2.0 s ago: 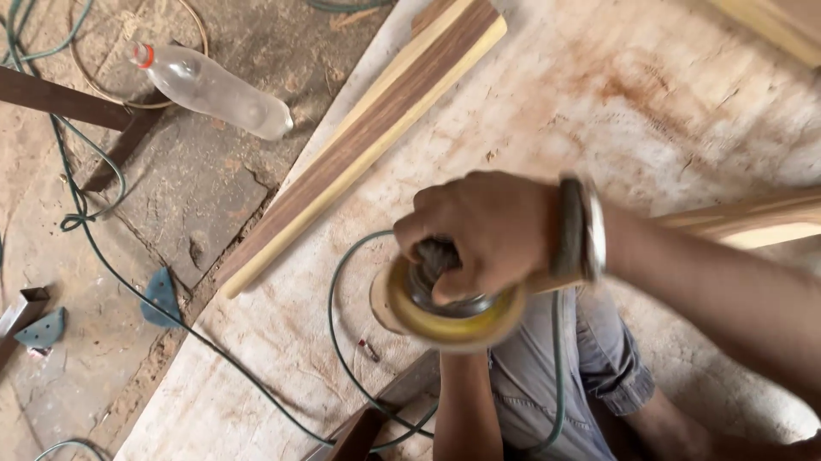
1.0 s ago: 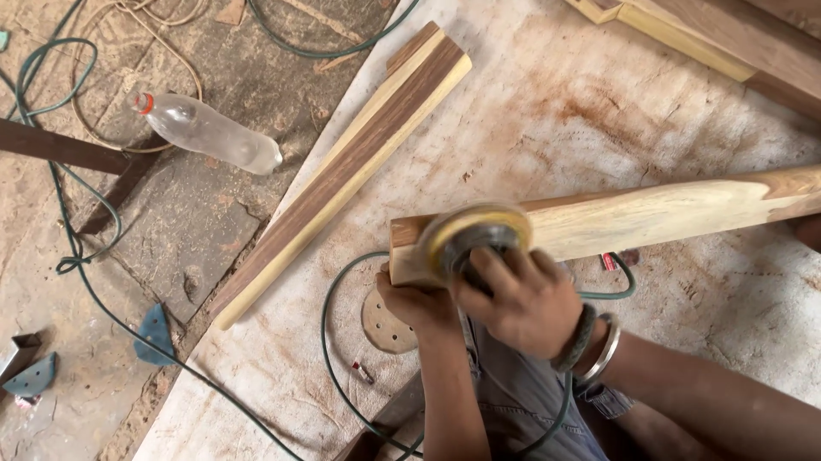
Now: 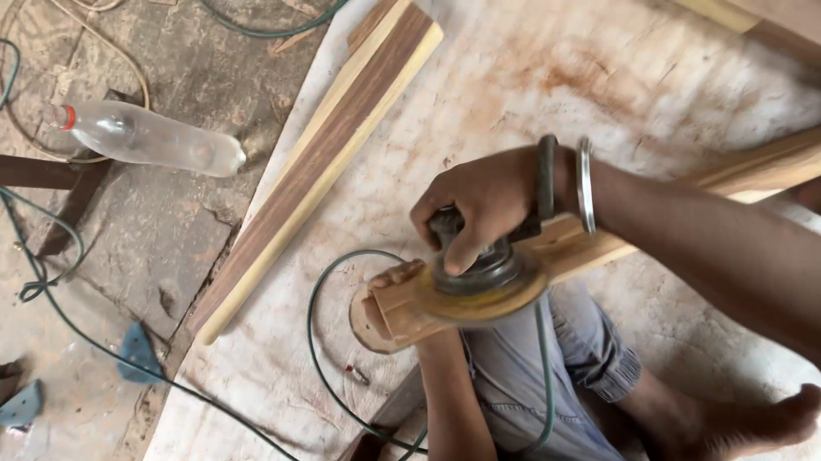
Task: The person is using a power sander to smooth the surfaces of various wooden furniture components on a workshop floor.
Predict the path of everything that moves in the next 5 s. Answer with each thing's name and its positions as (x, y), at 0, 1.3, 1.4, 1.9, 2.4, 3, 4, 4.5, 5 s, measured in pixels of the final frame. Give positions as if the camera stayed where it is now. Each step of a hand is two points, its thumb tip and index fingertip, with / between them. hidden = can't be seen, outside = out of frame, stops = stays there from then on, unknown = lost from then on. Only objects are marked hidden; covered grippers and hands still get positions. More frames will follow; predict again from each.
yellow and black orbital sander: (477, 265) (465, 223) (464, 221) (484, 238) (486, 226) (507, 222) (515, 235) (512, 217) (495, 220)
long tapered wooden furniture leg: (622, 228) (630, 191) (616, 191) (621, 207) (599, 184) (603, 189) (619, 224) (633, 212) (618, 184)
left hand: (363, 298)/(386, 285) (373, 266)/(368, 245) (361, 266)/(364, 255) (357, 279)/(376, 262) (351, 269)/(357, 229) (335, 273)/(340, 228) (353, 304)/(369, 264) (361, 307)/(369, 262) (335, 240)/(357, 246)
right hand: (456, 273)/(446, 254) (455, 233)/(440, 199) (454, 227)/(440, 199) (463, 247)/(461, 224) (475, 269)/(473, 248) (509, 277)/(485, 257) (490, 252)/(490, 215) (482, 227)/(488, 191) (476, 232)/(476, 185)

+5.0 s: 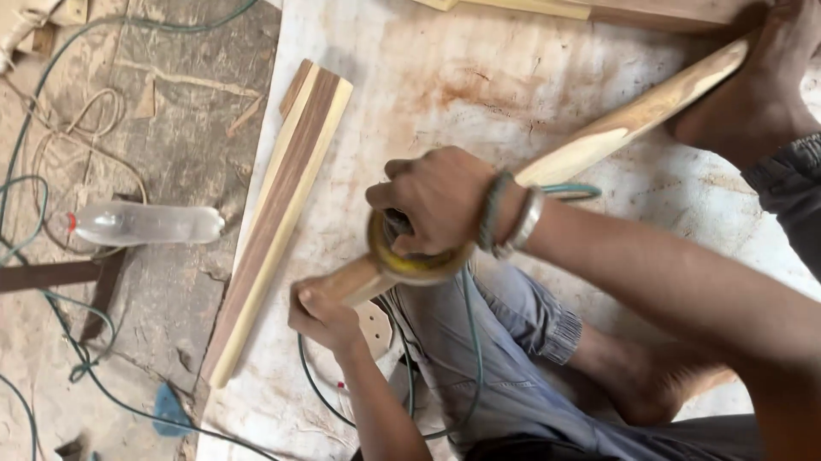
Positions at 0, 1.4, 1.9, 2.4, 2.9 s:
yellow and black orbital sander: (416, 238) (448, 221) (432, 207) (456, 217) (424, 215)
long tapered wooden furniture leg: (532, 179) (548, 196) (516, 188) (517, 179) (526, 183)
left hand: (299, 289)/(327, 290) (329, 350)/(335, 313) (291, 299)/(317, 296) (278, 247)/(302, 277) (279, 287)/(305, 301)
right hand: (400, 252)/(393, 214) (432, 234)/(434, 216) (410, 213)/(418, 178) (442, 247)/(449, 227) (414, 230)/(419, 212)

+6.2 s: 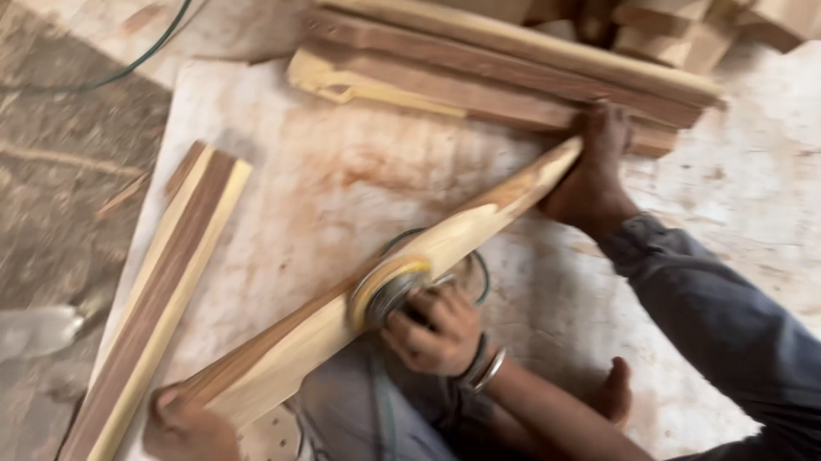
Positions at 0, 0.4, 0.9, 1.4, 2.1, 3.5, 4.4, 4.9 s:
yellow and black orbital sander: (398, 298) (393, 269) (394, 262) (381, 263) (426, 273) (416, 231) (429, 242) (447, 287)
long tapered wooden furniture leg: (391, 282) (434, 253) (431, 271) (423, 247) (428, 244) (425, 257) (410, 258) hidden
left hand: (159, 400)/(194, 405) (212, 416)/(236, 397) outside/(214, 422) (190, 405)/(213, 391) (173, 399)/(206, 393) (187, 425)/(212, 394) (173, 392)/(205, 380) unknown
right hand: (384, 327)/(391, 315) (367, 261)/(369, 245) (373, 263)/(377, 253) (363, 248)/(374, 232) (405, 293)/(421, 288) (388, 230)/(397, 219) (422, 259)/(433, 242) (439, 308)/(438, 303)

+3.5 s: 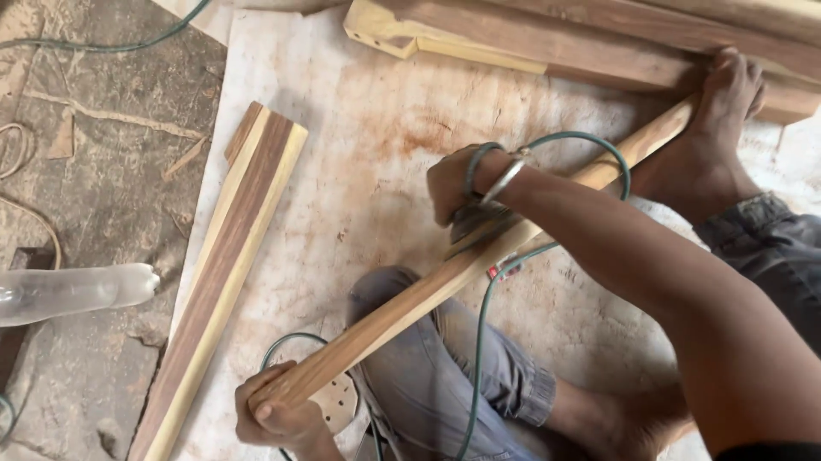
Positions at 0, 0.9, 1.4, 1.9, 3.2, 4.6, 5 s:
yellow and black orbital sander: (478, 222) (497, 241) (512, 288) (459, 220) (545, 244) (717, 343) (647, 336)
long tapered wooden furniture leg: (488, 251) (473, 250) hidden hidden (474, 274) (471, 290) (468, 284)
left hand: (255, 401)/(276, 369) (243, 364)/(270, 352) unknown
right hand: (449, 220)/(459, 208) (487, 258)/(501, 241) (500, 309)/(501, 306) (431, 199)/(436, 189) (533, 270)/(556, 247) (760, 374)/(736, 340) (696, 346)/(670, 329)

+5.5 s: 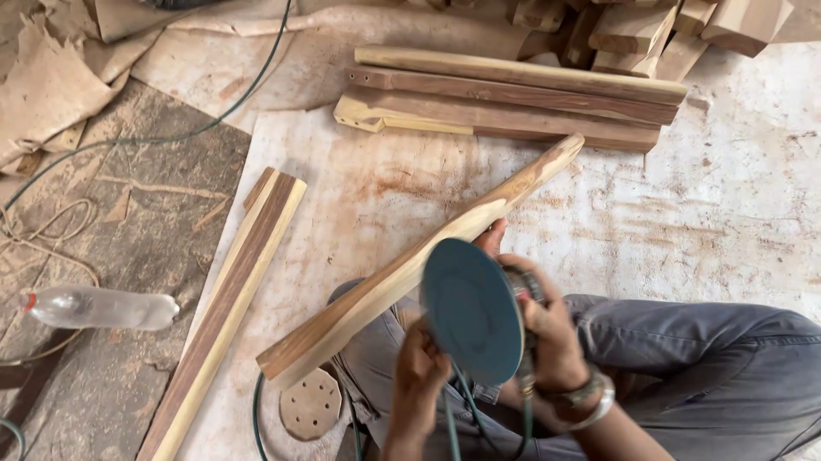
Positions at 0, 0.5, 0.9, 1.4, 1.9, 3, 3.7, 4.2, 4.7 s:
yellow and black orbital sander: (478, 311) (443, 351) (411, 387) (305, 437) hidden (398, 346) (476, 311) (502, 281) (496, 261)
long tapered wooden furniture leg: (423, 260) (423, 260) (423, 260) (425, 250) (538, 284) (545, 277) (553, 288) (569, 277) (577, 278)
left hand: (450, 357)/(445, 320) (406, 347)/(407, 301) (375, 368)/(380, 323) (290, 413)/(302, 372) (300, 420)/(313, 382) (380, 350)/(374, 329) (484, 325)/(441, 304) (518, 298)/(487, 277) (497, 271)/(489, 230)
right hand: (522, 303)/(508, 259) (452, 337)/(442, 327) (479, 340)/(476, 351) (414, 238)/(415, 247) (528, 259)/(499, 262) (557, 297)/(552, 281) (577, 331)/(540, 284) (580, 328)/(538, 279) (563, 321)/(545, 286)

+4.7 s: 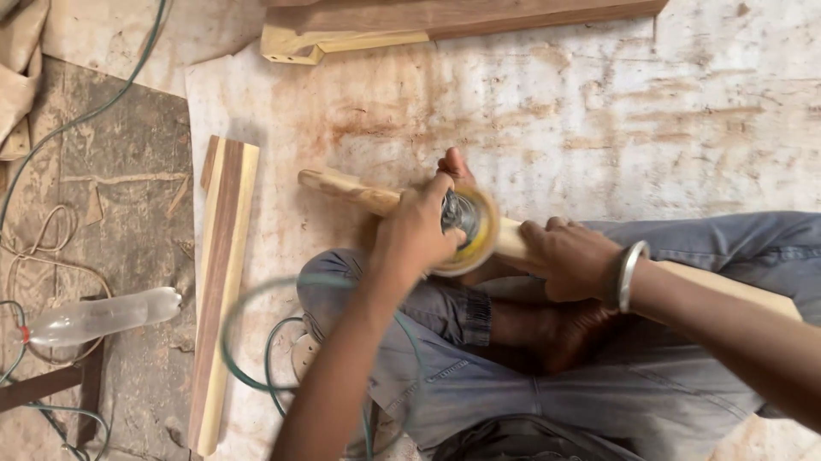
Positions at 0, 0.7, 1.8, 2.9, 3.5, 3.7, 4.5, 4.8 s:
yellow and black orbital sander: (458, 224) (453, 228) (493, 229) (459, 215) (488, 240) (468, 224) (434, 218) (460, 225)
long tapered wooden furniture leg: (545, 251) (565, 254) (580, 239) (592, 248) (586, 234) (584, 228) (605, 267) (615, 266)
left hand: (460, 237)/(446, 185) (459, 250)/(439, 203) (495, 247)/(484, 197) (465, 236)/(444, 197) (509, 253)/(464, 244) (488, 239)/(443, 229) (439, 221)/(442, 179) (459, 236)/(462, 192)
right hand: (548, 279)/(529, 234) (565, 281)/(550, 239) (584, 273)/(562, 227) (591, 272)/(568, 244) (608, 270)/(560, 220) (604, 257)/(560, 215) (585, 301)/(561, 231) (583, 297)/(557, 237)

